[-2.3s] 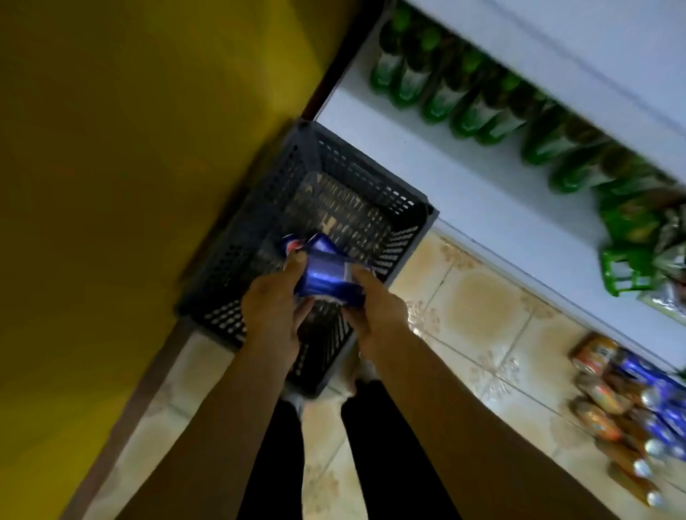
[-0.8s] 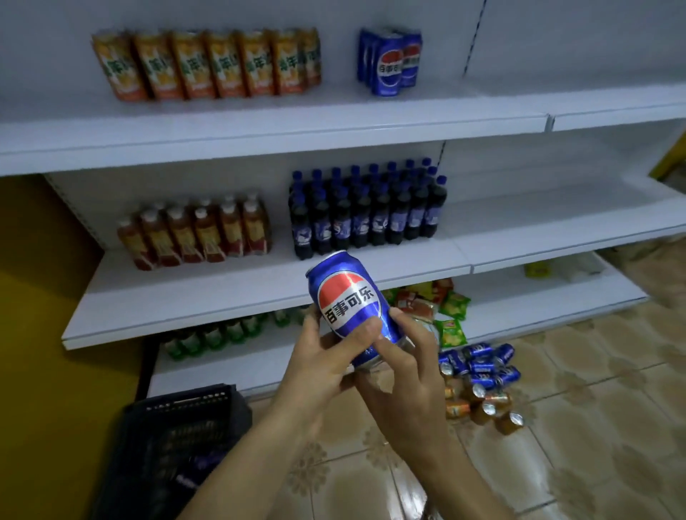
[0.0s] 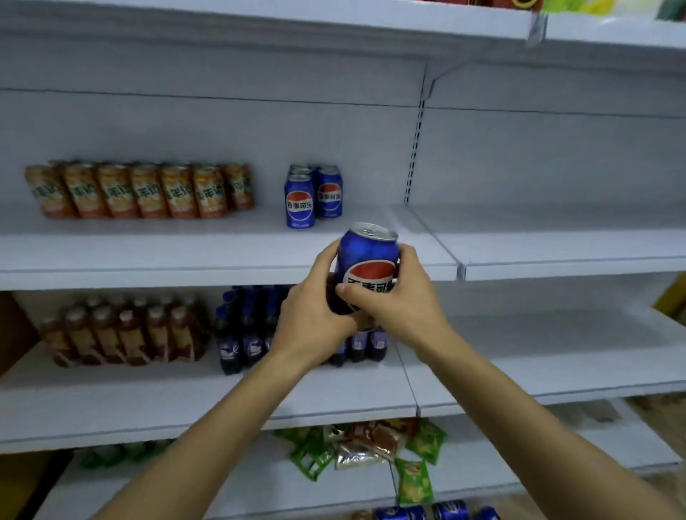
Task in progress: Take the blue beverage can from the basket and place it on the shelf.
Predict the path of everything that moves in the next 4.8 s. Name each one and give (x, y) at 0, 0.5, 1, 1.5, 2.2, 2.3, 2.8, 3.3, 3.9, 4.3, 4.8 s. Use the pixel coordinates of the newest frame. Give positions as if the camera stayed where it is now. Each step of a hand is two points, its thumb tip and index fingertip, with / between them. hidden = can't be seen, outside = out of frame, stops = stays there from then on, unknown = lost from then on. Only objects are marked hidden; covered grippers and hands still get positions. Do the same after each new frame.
blue Pepsi can: (368, 268) (343, 203) (329, 199) stops
left hand: (374, 313)/(350, 237) (350, 267)/(346, 241) (327, 273)/(329, 250) (330, 276)/(328, 256) (93, 431)/(82, 383) (9, 510)/(2, 444) outside outside outside outside outside
right hand: (337, 288)/(375, 245) (331, 209)/(352, 190) (317, 214)/(342, 196) (319, 227)/(345, 207) (159, 391)/(150, 335) (76, 447)/(79, 379) outside outside outside outside outside

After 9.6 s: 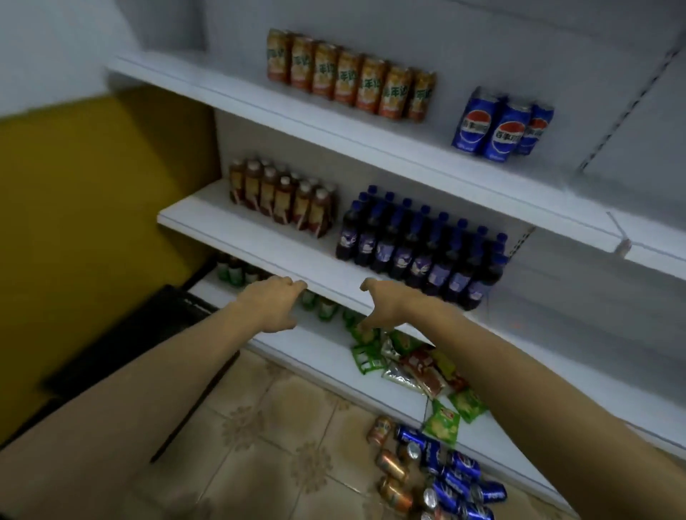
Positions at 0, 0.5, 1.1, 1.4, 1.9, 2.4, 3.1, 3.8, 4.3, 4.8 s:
blue Pepsi can: (175, 363) (175, 363) (175, 363) (175, 363) (176, 365) (130, 325) (40, 251) (106, 313) (399, 384) (590, 230)
left hand: (299, 320)/(304, 283) (7, 406)/(8, 381) (72, 366)/(75, 363) (141, 362)/(141, 359) (174, 350)/(170, 353) (116, 312)/(111, 325) (1, 228)/outside (61, 257)/(114, 277) (415, 421)/(404, 338) (643, 232)/(605, 187)
right hand: (357, 327)/(363, 283) (50, 412)/(72, 376) (109, 350)/(117, 350) (157, 362)/(156, 368) (185, 363)/(177, 374) (145, 323)/(139, 329) (108, 252)/(74, 271) (54, 337)/(109, 321) (354, 430)/(440, 397) (538, 249)/(654, 190)

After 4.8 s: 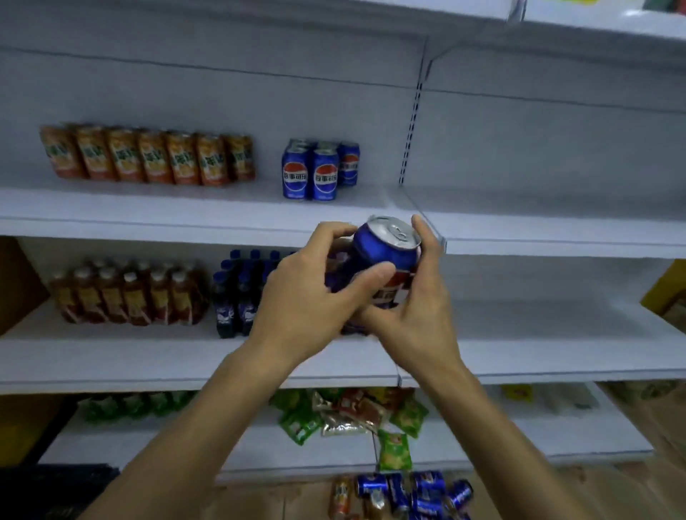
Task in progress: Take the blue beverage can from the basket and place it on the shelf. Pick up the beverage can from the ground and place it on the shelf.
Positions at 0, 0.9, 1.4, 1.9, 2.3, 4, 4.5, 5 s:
blue Pepsi can: (377, 263) (354, 168) (352, 165) stops
blue Pepsi can: (422, 516) (422, 516) (422, 516) (422, 516) (422, 516) (422, 516) (424, 511) (475, 469)
left hand: (395, 265)/(366, 226) (341, 238)/(338, 213) (344, 239)/(340, 215) (436, 251)/(428, 222) (490, 415)/(478, 371) (412, 510)/(403, 517) (418, 494)/(409, 502) (462, 453)/(449, 456)
right hand: (341, 296)/(407, 214) (337, 179)/(364, 159) (339, 182)/(362, 163) (449, 244)/(459, 215) (545, 425)/(560, 387) (434, 518)/outside (441, 503)/(442, 508) (499, 454)/(508, 474)

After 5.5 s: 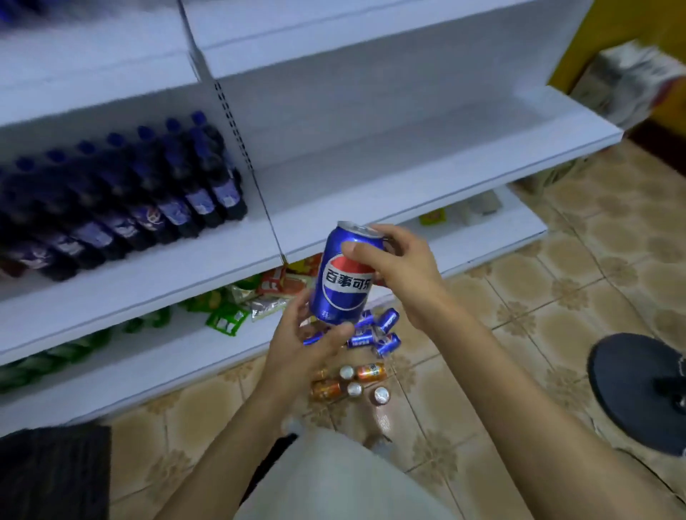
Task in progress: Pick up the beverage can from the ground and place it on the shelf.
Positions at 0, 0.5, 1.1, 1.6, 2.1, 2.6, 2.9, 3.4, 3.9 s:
blue Pepsi can: (346, 273) (118, 83) outside outside outside outside outside outside outside
left hand: (363, 325)/(328, 287) (248, 154)/(155, 107) outside outside outside outside outside outside (311, 127)/(314, 72)
right hand: (345, 251)/(358, 236) (59, 23)/outside outside outside outside outside (2, 2)/outside (48, 20)/outside (320, 144)/(358, 75)

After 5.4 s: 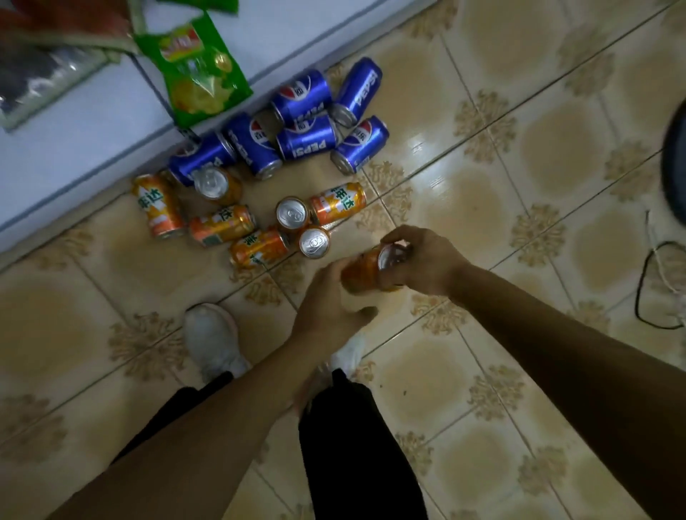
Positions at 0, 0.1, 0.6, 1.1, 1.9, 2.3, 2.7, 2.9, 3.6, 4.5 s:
orange Mirinda can: (373, 269) (400, 309) hidden hidden hidden hidden hidden hidden hidden hidden
left hand: (382, 310)/(355, 261) (414, 356)/(361, 269) unknown
right hand: (371, 274)/(380, 241) (410, 312)/(401, 268) unknown

